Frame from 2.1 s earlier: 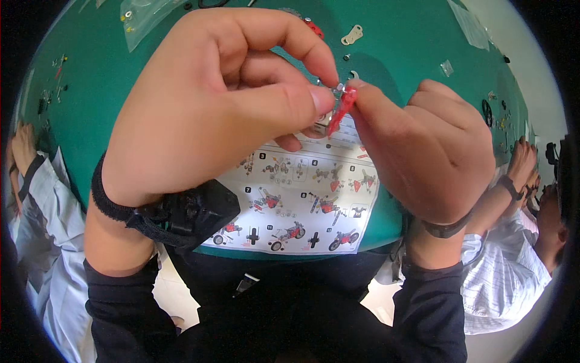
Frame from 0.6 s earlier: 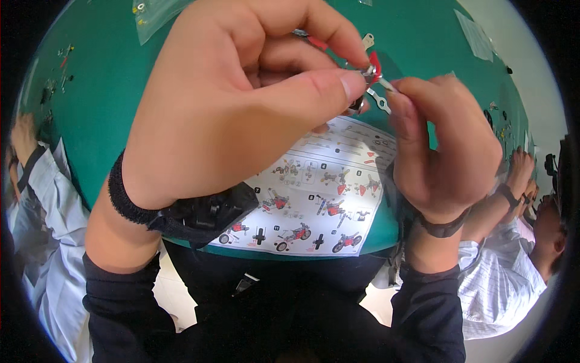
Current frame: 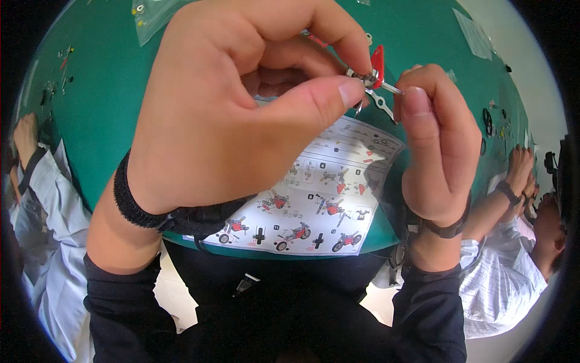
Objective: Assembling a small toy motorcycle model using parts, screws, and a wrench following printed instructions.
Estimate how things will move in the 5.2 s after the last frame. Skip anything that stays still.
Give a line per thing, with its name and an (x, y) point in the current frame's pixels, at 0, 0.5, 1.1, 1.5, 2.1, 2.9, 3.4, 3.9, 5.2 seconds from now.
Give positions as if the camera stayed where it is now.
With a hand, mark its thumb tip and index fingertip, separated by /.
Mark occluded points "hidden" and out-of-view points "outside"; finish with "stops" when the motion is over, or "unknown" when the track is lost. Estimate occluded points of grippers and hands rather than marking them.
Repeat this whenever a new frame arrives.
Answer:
silver metal bracket assembly: (353, 96) (342, 99) (340, 89) (351, 94) (352, 101) hidden hidden hidden hidden
red triangular plate: (370, 74) (358, 73) (350, 74) (372, 81) (366, 89) hidden hidden hidden hidden
small screwdriver: (392, 89) (381, 77) (366, 82) (374, 102) (378, 105) (377, 92) (378, 89) (379, 85) (360, 87)
right hand: (405, 97)/(393, 107) (400, 81)/(403, 78) (383, 96)/(383, 83) (373, 114)/(382, 98) (373, 114)/(397, 111) (385, 105)/(382, 87) unknown

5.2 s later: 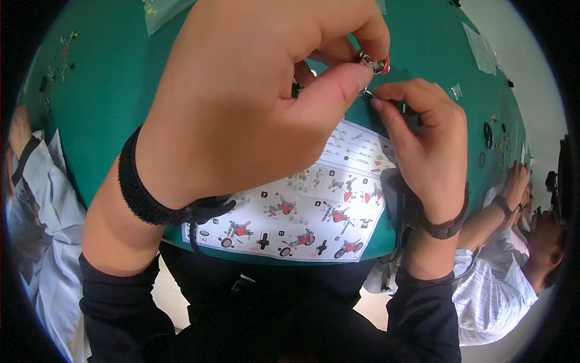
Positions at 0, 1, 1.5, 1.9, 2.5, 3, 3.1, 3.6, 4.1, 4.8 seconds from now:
silver metal bracket assembly: hidden hidden hidden (384, 160) (377, 169) (377, 169) (378, 168) (379, 155) (385, 144) (388, 159)
red triangular plate: hidden hidden hidden (370, 176) (366, 182) (365, 181) (343, 182) stops
small flat silver wrench: hidden hidden (441, 107) (401, 156) (390, 175) (389, 177) (390, 177) (393, 165) (399, 157) (396, 175)
right hand: (388, 105)/(387, 97) (354, 124)/(358, 116) (438, 110)/(439, 101) (415, 167)/(416, 146) (397, 193)/(402, 165) (398, 196)/(402, 169) (399, 196)/(401, 169) (407, 185)/(401, 159) (411, 178)/(406, 151) (411, 187)/(410, 172)

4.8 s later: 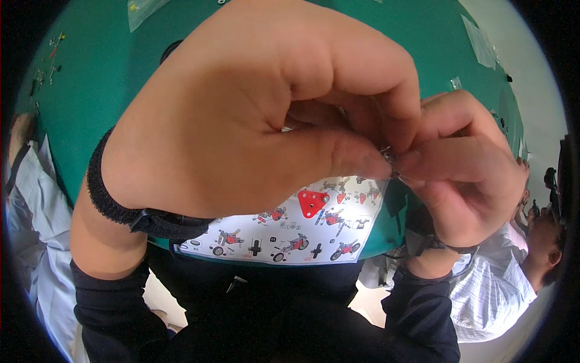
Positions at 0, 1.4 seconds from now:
silver metal bracket assembly: (388, 158) (397, 143)
small flat silver wrench: (397, 175) (406, 130)
left hand: (358, 168)/(371, 129) (341, 127)/(348, 91)
right hand: (412, 188)/(412, 171) (404, 138)/(418, 109)

